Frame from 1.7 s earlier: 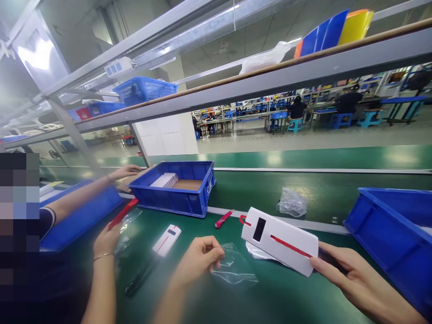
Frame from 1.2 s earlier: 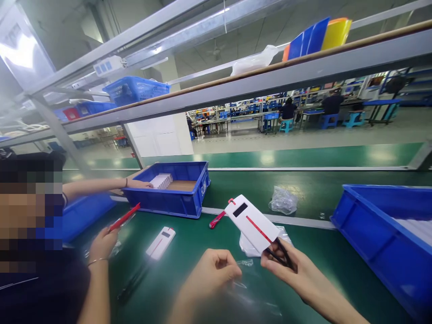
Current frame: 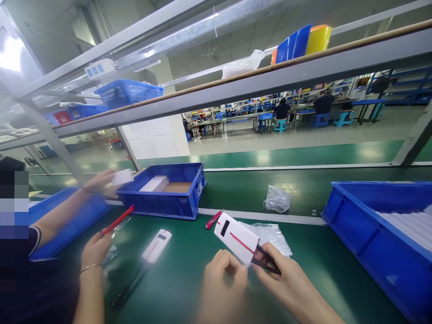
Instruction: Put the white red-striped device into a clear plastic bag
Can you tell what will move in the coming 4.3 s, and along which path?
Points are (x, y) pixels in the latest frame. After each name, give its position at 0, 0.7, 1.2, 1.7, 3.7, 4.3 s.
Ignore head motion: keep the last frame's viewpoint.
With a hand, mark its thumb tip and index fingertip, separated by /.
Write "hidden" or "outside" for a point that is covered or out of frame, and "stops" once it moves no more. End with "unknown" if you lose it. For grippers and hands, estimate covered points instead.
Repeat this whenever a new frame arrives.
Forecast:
white red-striped device with black handle: (238, 239) (236, 239) (239, 236) (265, 247) hidden (274, 279)
clear plastic bag: (248, 286) (251, 273) (245, 270) (213, 257) (224, 280) (225, 282)
left hand: (241, 266)/(240, 275) (250, 278)/(243, 276) (233, 251)/(229, 263) (203, 241)/(202, 254) (218, 259)/(215, 269) (220, 263)/(215, 271)
right hand: (253, 262)/(256, 264) (250, 258)/(252, 258) (253, 253)/(261, 259) (286, 254)/(298, 265) unknown

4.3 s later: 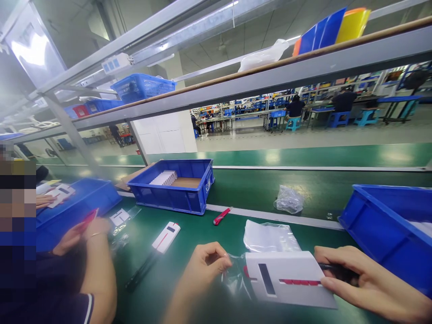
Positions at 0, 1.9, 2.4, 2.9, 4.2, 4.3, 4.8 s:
white red-striped device with black handle: (289, 279) (279, 269) (280, 269) (273, 270) (269, 256) (269, 256) (274, 263)
clear plastic bag: (238, 277) (240, 273) (241, 274) (237, 273) (235, 253) (235, 253) (238, 262)
left hand: (232, 259)/(226, 266) (265, 302)/(246, 244) (269, 306)/(248, 247) (262, 298)/(243, 246) (232, 262)/(241, 229) (231, 261)/(241, 229) (247, 287)/(248, 241)

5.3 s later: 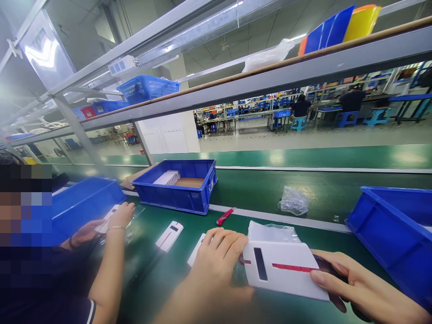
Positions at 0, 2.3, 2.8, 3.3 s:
white red-striped device with black handle: (282, 267) (245, 261) outside outside
clear plastic bag: (244, 266) (235, 251) outside outside
left hand: (249, 280)/(252, 243) (251, 264)/(256, 255) unknown
right hand: (302, 282)/(301, 278) (249, 264)/(235, 238) outside outside

